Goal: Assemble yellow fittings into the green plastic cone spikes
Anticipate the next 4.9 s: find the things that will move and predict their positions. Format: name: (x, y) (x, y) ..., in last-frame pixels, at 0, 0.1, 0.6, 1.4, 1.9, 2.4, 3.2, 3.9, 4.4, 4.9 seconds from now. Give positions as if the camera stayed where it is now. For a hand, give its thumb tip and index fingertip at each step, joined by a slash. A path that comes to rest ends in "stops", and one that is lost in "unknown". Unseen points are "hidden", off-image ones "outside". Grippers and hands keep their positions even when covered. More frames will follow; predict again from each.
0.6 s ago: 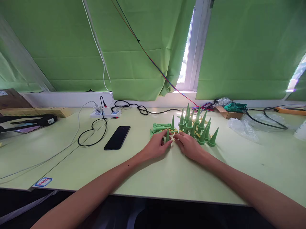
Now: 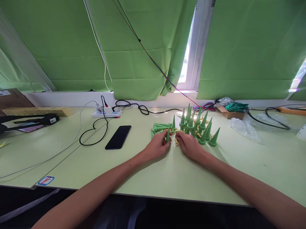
left hand: (172, 142)/(172, 138) (171, 141)/(172, 138) (174, 135)/(171, 139) (174, 136)/(169, 140) (175, 139)/(173, 141) (174, 135)/(171, 140) (175, 136)/(169, 141) (175, 137)/(170, 141) (176, 138)/(172, 141) (176, 141)/(170, 145)
right hand: (178, 137)/(177, 141) (177, 137)/(176, 140) (176, 137)/(174, 140) (173, 138)/(174, 141) (175, 136)/(177, 140) (174, 139)/(176, 144) (174, 138)/(175, 143) (175, 137)/(179, 146) stops

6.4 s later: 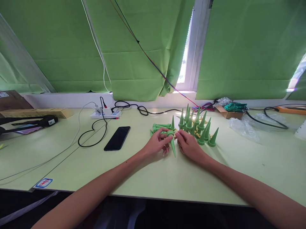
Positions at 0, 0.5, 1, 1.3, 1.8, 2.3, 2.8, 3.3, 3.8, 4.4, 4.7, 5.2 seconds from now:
green plastic cone spike: (172, 142) (172, 143) (173, 136) (173, 136) (172, 136) (172, 139) (170, 137) (171, 139) (172, 141) (171, 139) (174, 138) (173, 142)
left hand: (174, 135)/(170, 133) (176, 140)/(171, 133) (174, 141)/(171, 132) (175, 142)/(171, 133) (167, 129)/(168, 145) (173, 134)/(172, 142) (176, 140)/(175, 141) (178, 145)/(177, 143) (176, 146)/(176, 146) (173, 143)/(176, 139) (171, 134)/(170, 131) (173, 133)/(175, 141)

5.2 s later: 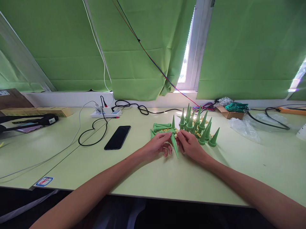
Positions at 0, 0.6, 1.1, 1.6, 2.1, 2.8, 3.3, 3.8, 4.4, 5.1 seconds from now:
left hand: (174, 133)/(175, 141) (176, 137)/(175, 141) (177, 140)/(175, 136) (176, 141)/(176, 138) (171, 131)/(169, 140) (176, 139)/(178, 139) (177, 144)/(176, 145) (174, 143)/(176, 139) (173, 133)/(171, 137) (177, 141)/(172, 136)

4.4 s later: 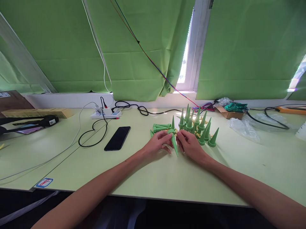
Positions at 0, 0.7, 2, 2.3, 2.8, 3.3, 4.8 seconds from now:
green plastic cone spike: (174, 141) (171, 141) (171, 137) (170, 135) (170, 137) (170, 139) (173, 141)
left hand: (173, 134)/(171, 137) (176, 142)/(172, 136) (171, 131)/(168, 135) (175, 136)/(173, 140) (176, 140)/(176, 141) (177, 143)/(176, 141) (173, 135)/(173, 140)

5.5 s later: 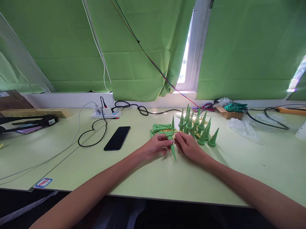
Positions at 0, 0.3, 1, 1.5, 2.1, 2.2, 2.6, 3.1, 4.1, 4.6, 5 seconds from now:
left hand: (175, 142)/(174, 144) (178, 148)/(176, 145) (170, 146)/(176, 143) (170, 142)/(169, 138) (175, 138)/(173, 143) (175, 139)/(174, 143) (178, 144)/(177, 143) (175, 149)/(174, 150) (173, 135)/(173, 141) unknown
right hand: (175, 134)/(179, 145) (174, 135)/(180, 146) (175, 136)/(183, 146) (176, 133)/(181, 144) (175, 135)/(180, 145) (175, 135)/(180, 145) (174, 136)/(181, 146) (174, 140)/(182, 148) (176, 133)/(179, 142) (174, 135)/(179, 145) (174, 137)/(180, 146)

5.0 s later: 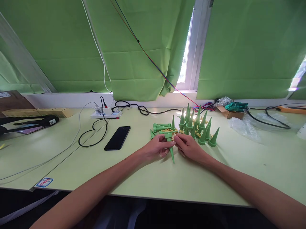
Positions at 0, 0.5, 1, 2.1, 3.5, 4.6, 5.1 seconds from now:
green plastic cone spike: (171, 146) (171, 141) (173, 145) (170, 139) (171, 140) (170, 143) (171, 144)
left hand: (177, 143)/(175, 143) (179, 145)/(175, 142) (170, 146)/(176, 144) (175, 136)/(171, 141) (176, 142)/(173, 138) (173, 137)/(172, 143) (176, 142)/(175, 145)

